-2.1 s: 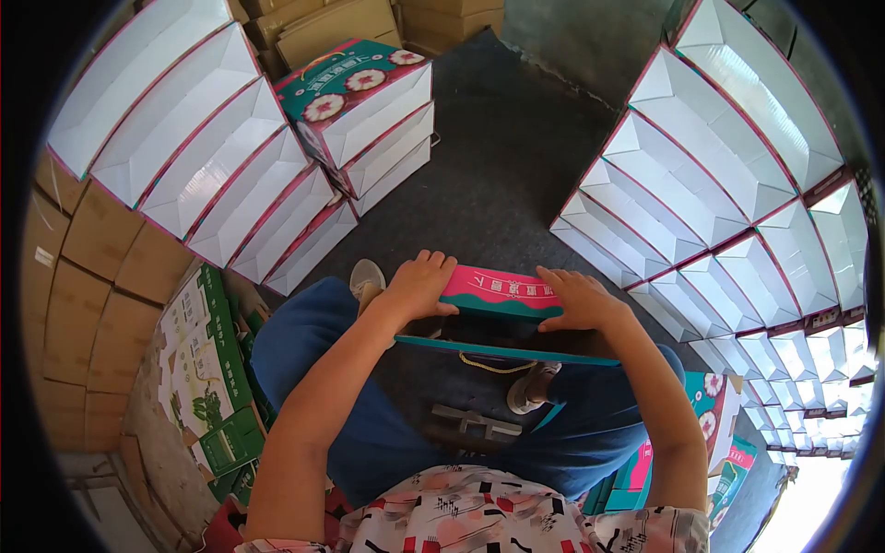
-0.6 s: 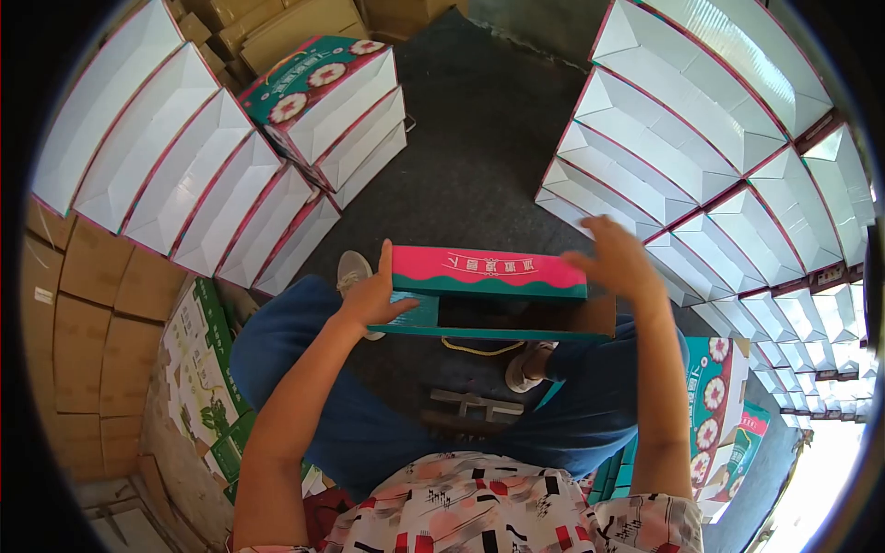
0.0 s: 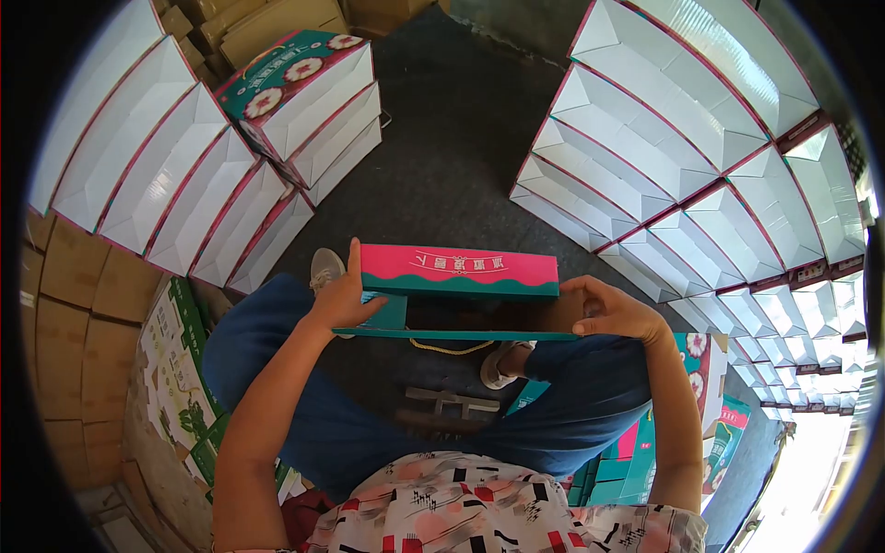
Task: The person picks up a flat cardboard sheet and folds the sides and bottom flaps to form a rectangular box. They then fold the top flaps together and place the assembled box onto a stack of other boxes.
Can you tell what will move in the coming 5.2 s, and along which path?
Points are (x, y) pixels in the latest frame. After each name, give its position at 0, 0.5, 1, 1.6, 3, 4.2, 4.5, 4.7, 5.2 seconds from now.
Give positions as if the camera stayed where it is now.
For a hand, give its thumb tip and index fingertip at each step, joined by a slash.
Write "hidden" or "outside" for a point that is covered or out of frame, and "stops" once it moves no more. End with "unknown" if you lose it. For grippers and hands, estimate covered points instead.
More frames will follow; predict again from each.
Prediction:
teal and pink cardboard gift box: (463, 297) (464, 292) (461, 300) (462, 299) (451, 291) (441, 274) (439, 281) (442, 270) (441, 264)
left hand: (381, 302)/(352, 239) (386, 307)/(351, 236) (391, 308)/(358, 237) (394, 305)/(362, 234) (372, 265)/(354, 241) (340, 250)/(355, 253) (339, 248)/(361, 255) (335, 240)/(362, 256) (326, 232)/(357, 265)
right hand: (575, 328)/(564, 291) (572, 306)/(567, 279) (533, 328)/(538, 315) (527, 317)/(554, 303) (517, 324)/(527, 303) (535, 267)/(537, 261) (534, 267)/(536, 265) (537, 261)/(535, 267) (541, 252)/(535, 274)

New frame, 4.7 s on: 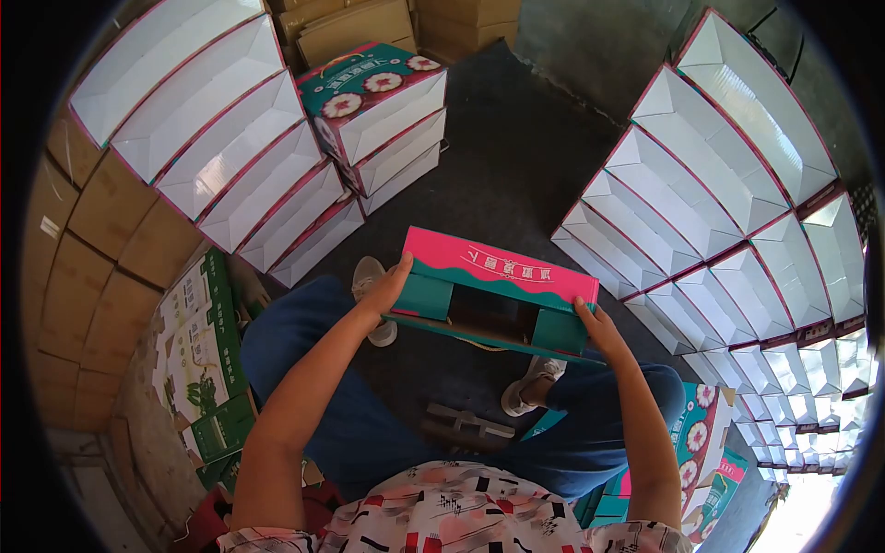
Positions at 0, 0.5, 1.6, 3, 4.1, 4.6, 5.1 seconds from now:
teal and pink cardboard gift box: (495, 294) (495, 289) (497, 286) (502, 307) (493, 314) (485, 318) (497, 285)
left hand: (406, 249)/(422, 269) (397, 241)/(414, 277) (423, 266)/(413, 278) (433, 307)/(409, 287) (453, 350)/(451, 320) (393, 346)/(380, 320) (365, 291)/(351, 263)
right hand: (580, 298)/(574, 304) (584, 291)/(574, 310) (594, 282)/(574, 295) (574, 298)/(580, 285) (529, 353)/(539, 341) (588, 341)/(599, 333) (551, 317)/(553, 308)

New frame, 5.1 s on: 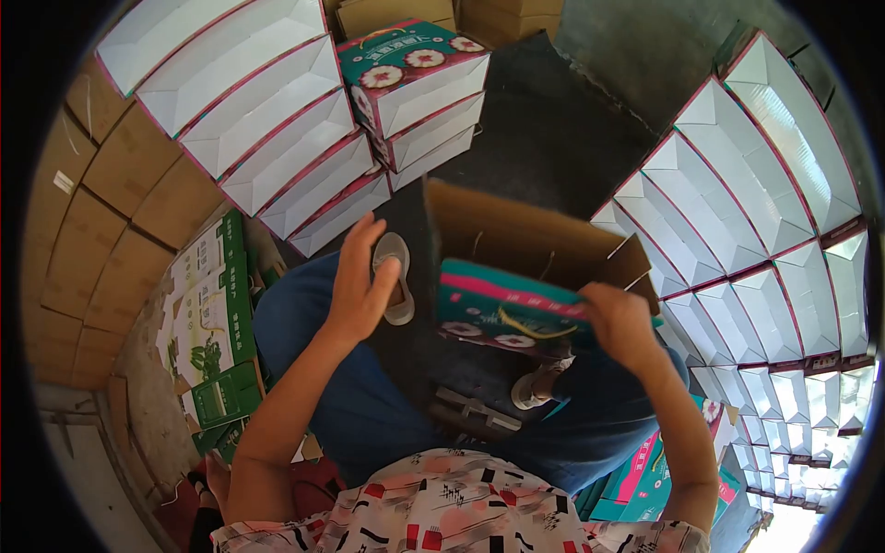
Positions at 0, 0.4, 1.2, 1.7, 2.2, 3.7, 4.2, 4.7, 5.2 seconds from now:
teal and pink cardboard gift box: (532, 272) (544, 212) (491, 271) (492, 283) (540, 287) (559, 297) (571, 303) stops
left hand: (398, 264)/(384, 234) (365, 231)/(367, 243) (449, 265)/(448, 265) (458, 289)/(463, 257) (498, 298)/(505, 242) (526, 306)/(537, 255) (529, 306)/(541, 255) (530, 310)/(546, 265) (531, 316)/(544, 276)
right hand: (583, 311)/(586, 303) (693, 245)/(684, 238) (582, 299)/(570, 304) (524, 289)/(553, 248) (573, 263)/(594, 221) (564, 361)/(589, 348) (539, 416)/(533, 396) (534, 408)/(537, 394) (540, 389)/(547, 373)

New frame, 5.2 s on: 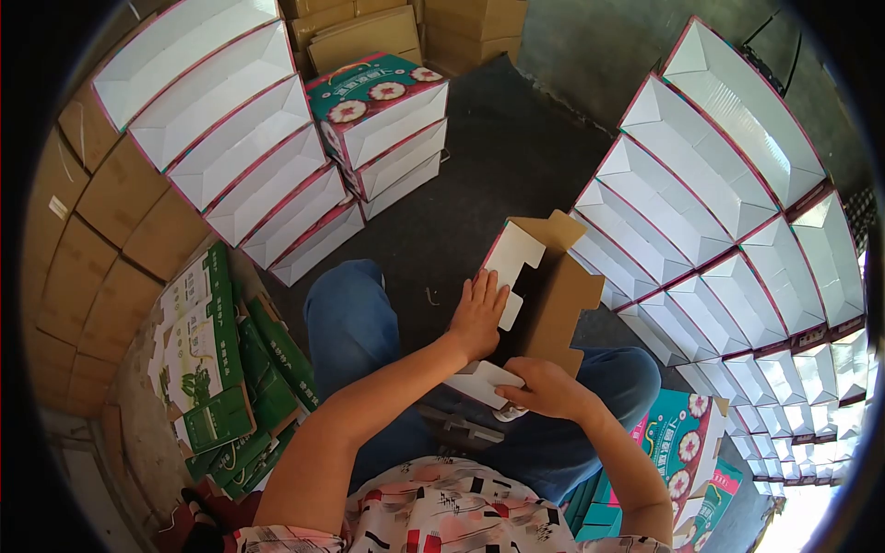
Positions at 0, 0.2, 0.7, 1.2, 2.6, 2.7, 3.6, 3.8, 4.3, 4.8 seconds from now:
teal and pink cardboard gift box: (532, 311) (529, 315) (523, 315) (512, 311) (492, 289) stops
left hand: (494, 325)/(504, 286) (503, 333)/(507, 295) (493, 387)/(490, 341) (501, 403)/(497, 367) (468, 317)/(452, 284) (474, 322)/(458, 286) (488, 343)/(474, 309) (489, 343)/(473, 309) (438, 301)/(408, 278) (398, 287)/(405, 287)
right hand: (501, 391)/(509, 376) (505, 377)/(517, 356) (508, 369)/(516, 349) (547, 252)/(558, 238) (545, 280)/(557, 256) (541, 291)/(549, 252) (540, 328)/(528, 293) (539, 328)/(529, 292) (570, 255)/(579, 247) (577, 242)/(572, 252)

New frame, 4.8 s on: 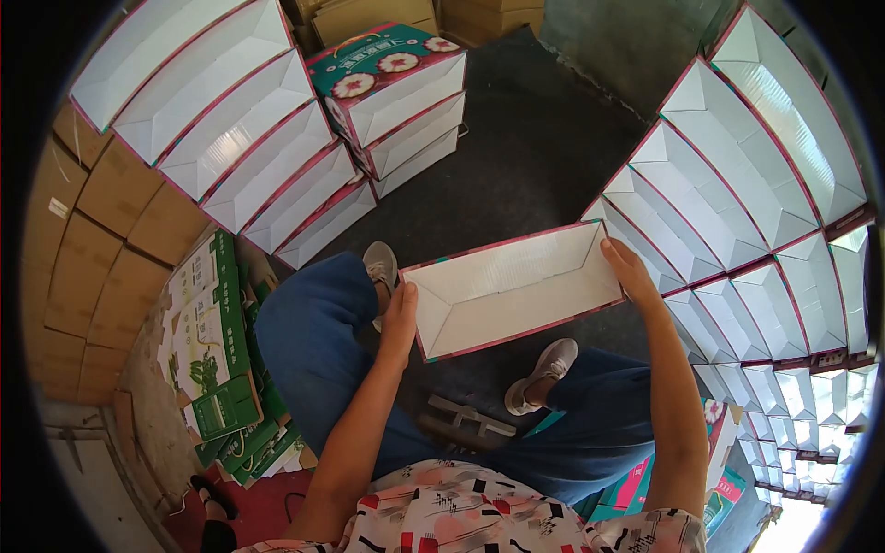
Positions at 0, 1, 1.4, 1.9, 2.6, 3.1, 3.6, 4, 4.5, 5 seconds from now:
teal and pink cardboard gift box: (512, 290) (507, 228) (515, 279) (494, 322) (496, 320) (496, 312) (496, 312) (497, 312) (502, 296) (503, 293)
left hand: (408, 283)/(416, 280) (379, 285)/(395, 278) (389, 296)/(405, 293) (405, 291)/(421, 308) (426, 302)/(402, 303) (429, 296)/(403, 297) (429, 294)/(404, 297) (429, 294)/(404, 299) (396, 249)/(419, 269) (421, 261)/(418, 264)
right hand: (608, 239)/(601, 247) (632, 266)/(612, 266) (602, 308)/(595, 295) (575, 310)/(572, 318) (562, 311)/(571, 314) (561, 305)/(573, 308) (562, 305)/(574, 307) (562, 304)/(573, 307) (569, 301)/(579, 310) (581, 276)/(584, 262)

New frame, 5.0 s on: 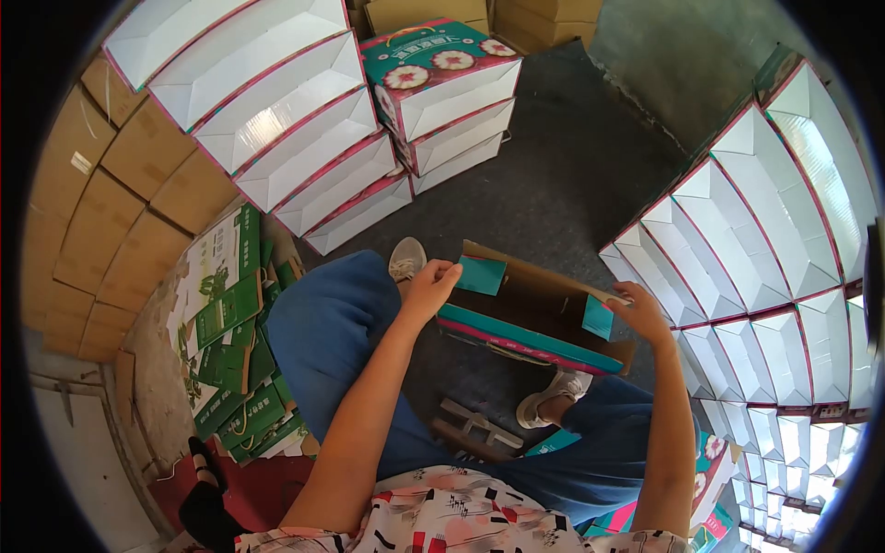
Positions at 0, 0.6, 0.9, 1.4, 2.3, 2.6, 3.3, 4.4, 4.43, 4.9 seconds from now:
teal and pink cardboard gift box: (536, 308) (535, 316) (530, 314) (522, 312) (524, 315) (526, 316) (525, 318) (530, 314) (529, 315) (530, 291)
left hand: (461, 267)/(455, 269) (477, 303)/(470, 299) (468, 309)/(457, 300) (462, 300)/(452, 272) (467, 320)/(452, 297) (466, 320)/(451, 295) (466, 320)/(452, 293) (465, 293)/(442, 290) (466, 293)/(444, 289) (468, 276)/(454, 260)
right hand: (613, 301)/(617, 288) (581, 303)/(585, 292) (572, 321)/(577, 294) (565, 331)/(574, 291) (565, 332)/(574, 289) (573, 333)/(588, 293) (574, 353)/(588, 351) (603, 338)/(609, 352) (600, 337)/(606, 350) (599, 326)/(601, 318)

